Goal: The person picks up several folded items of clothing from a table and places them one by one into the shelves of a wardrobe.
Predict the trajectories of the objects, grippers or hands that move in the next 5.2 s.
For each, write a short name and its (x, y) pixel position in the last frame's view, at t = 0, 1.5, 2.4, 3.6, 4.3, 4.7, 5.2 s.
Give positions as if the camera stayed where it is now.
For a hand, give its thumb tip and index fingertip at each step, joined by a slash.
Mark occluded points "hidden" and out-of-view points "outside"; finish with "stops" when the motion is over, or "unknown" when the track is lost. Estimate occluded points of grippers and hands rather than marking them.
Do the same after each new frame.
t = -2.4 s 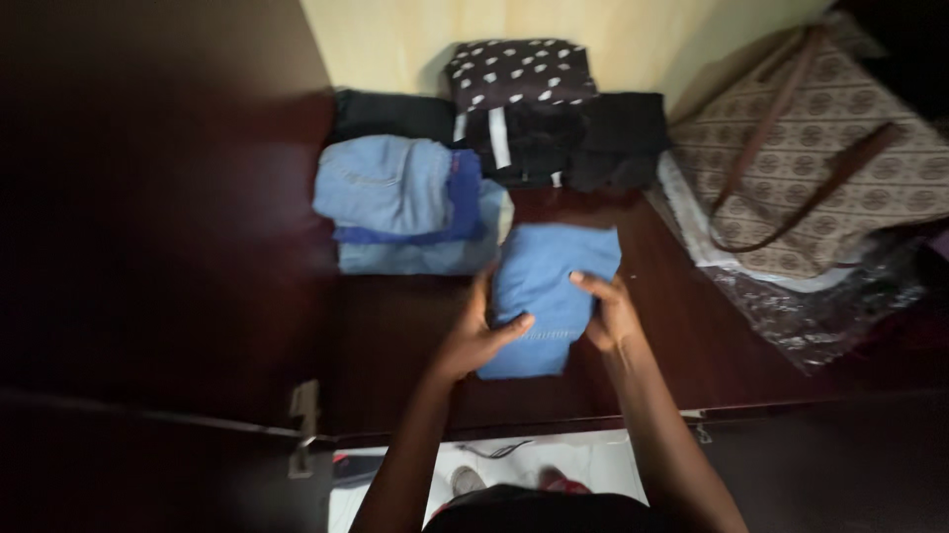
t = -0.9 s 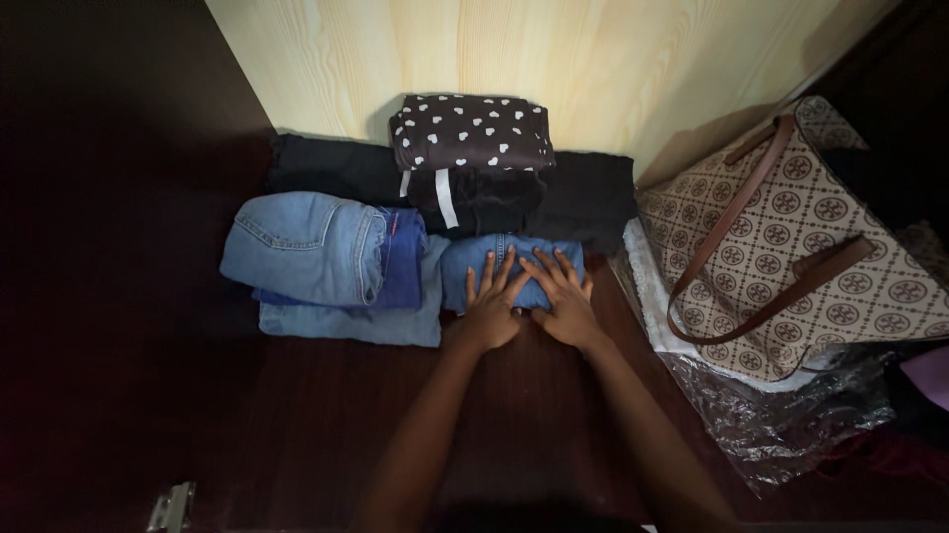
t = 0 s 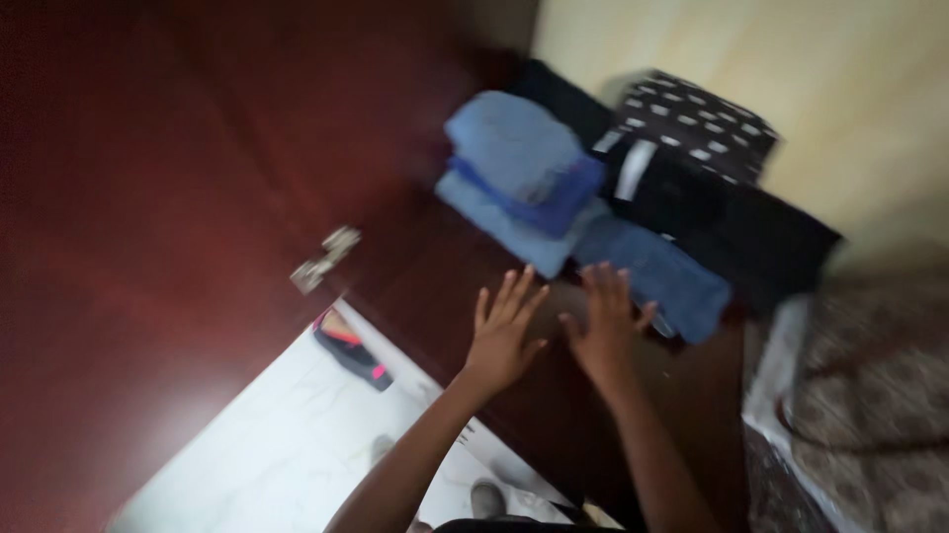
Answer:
left hand: (543, 345)/(545, 287) outside outside outside outside outside outside
right hand: (566, 315)/(598, 266) outside outside unknown

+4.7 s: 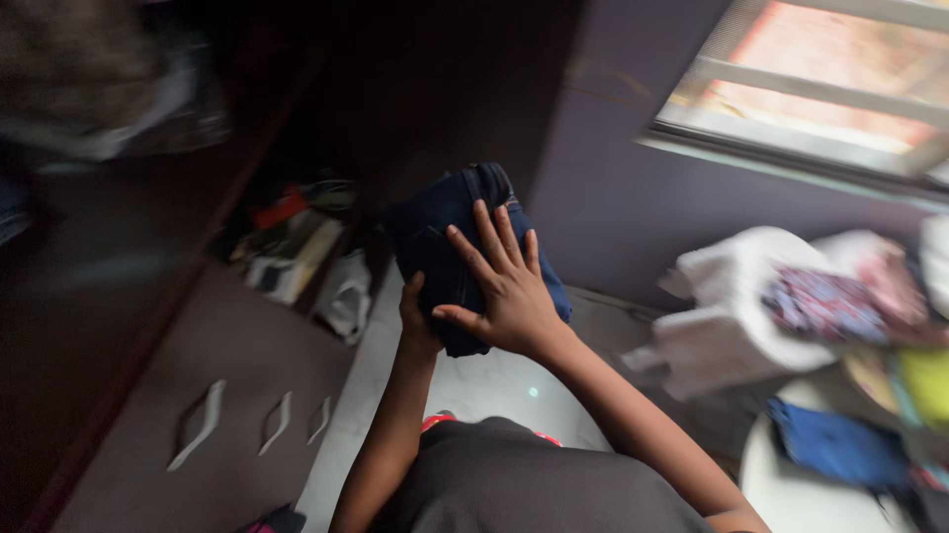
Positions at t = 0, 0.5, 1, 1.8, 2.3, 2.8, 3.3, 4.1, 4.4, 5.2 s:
dark indigo jeans with stitched pocket: (467, 255) (219, 250) (51, 268) outside outside outside stops
left hand: (417, 274)/(450, 246) (181, 294)/(217, 250) (37, 323)/(48, 296) outside outside outside outside outside outside outside
right hand: (436, 319)/(453, 230) (204, 304)/(167, 225) (82, 211)/(106, 154) outside outside outside outside outside outside outside

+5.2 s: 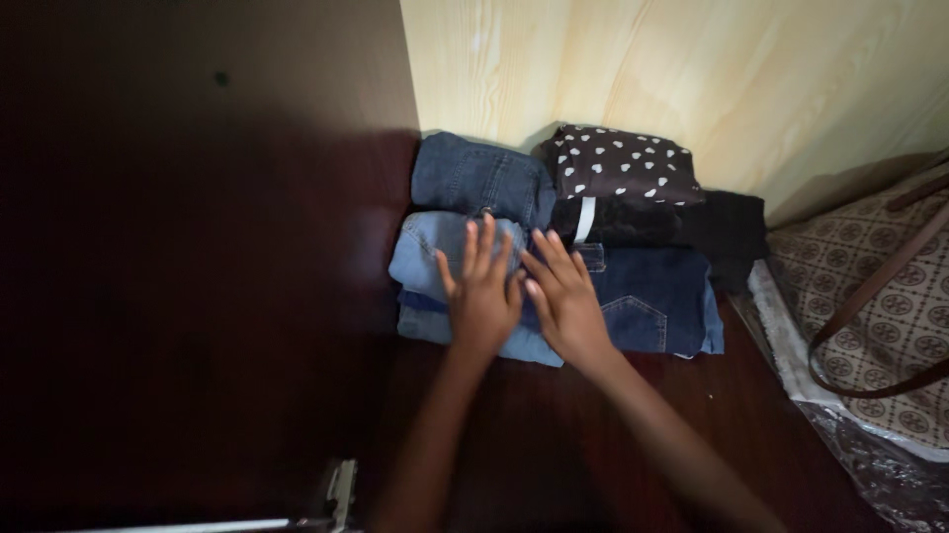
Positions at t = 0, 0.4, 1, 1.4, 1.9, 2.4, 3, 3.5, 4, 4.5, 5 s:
left hand: (518, 274)/(506, 235) (520, 378)/(502, 333) outside outside unknown
right hand: (528, 284)/(521, 252) (541, 372)/(535, 332) outside outside unknown

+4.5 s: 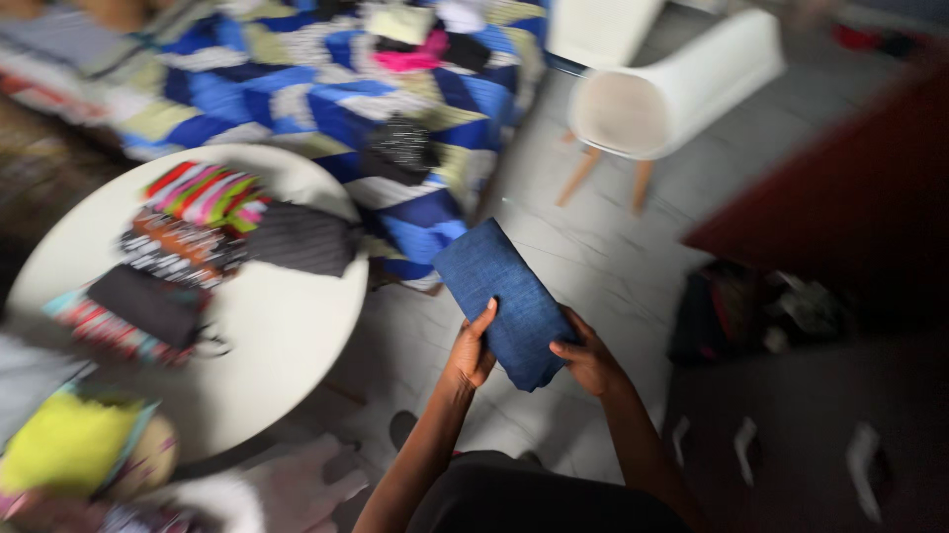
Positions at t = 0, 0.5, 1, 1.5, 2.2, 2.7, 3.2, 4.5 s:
folded deep-blue denim garment: (507, 303) (854, 414) outside outside outside outside outside hidden
left hand: (490, 300)/(502, 297) (807, 385)/(774, 367) outside outside outside outside outside (429, 265)/(388, 236)
right hand: (553, 345)/(545, 308) (914, 478)/(881, 442) outside outside outside outside outside (434, 240)/(431, 230)

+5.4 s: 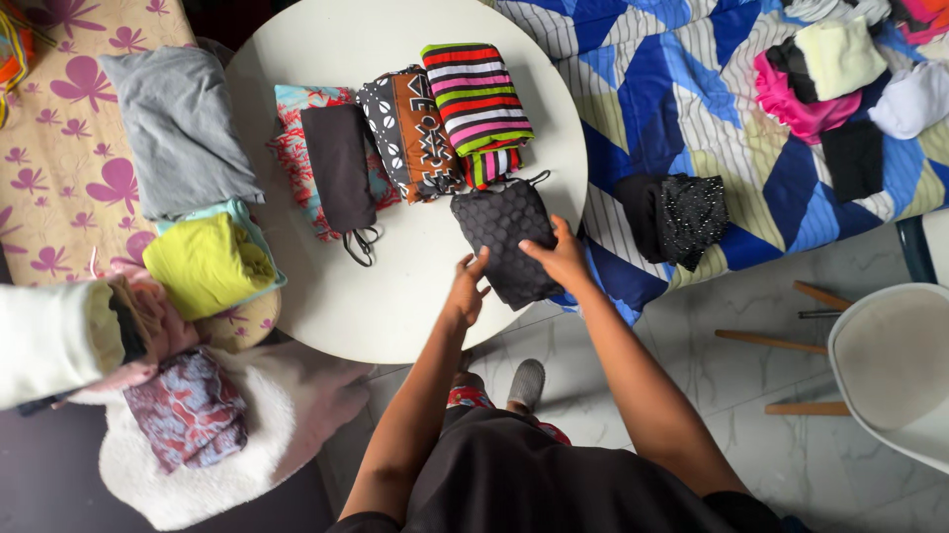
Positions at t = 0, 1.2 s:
left hand: (483, 252)/(472, 256) (514, 241)/(476, 248)
right hand: (523, 245)/(552, 217) (534, 223)/(538, 223)

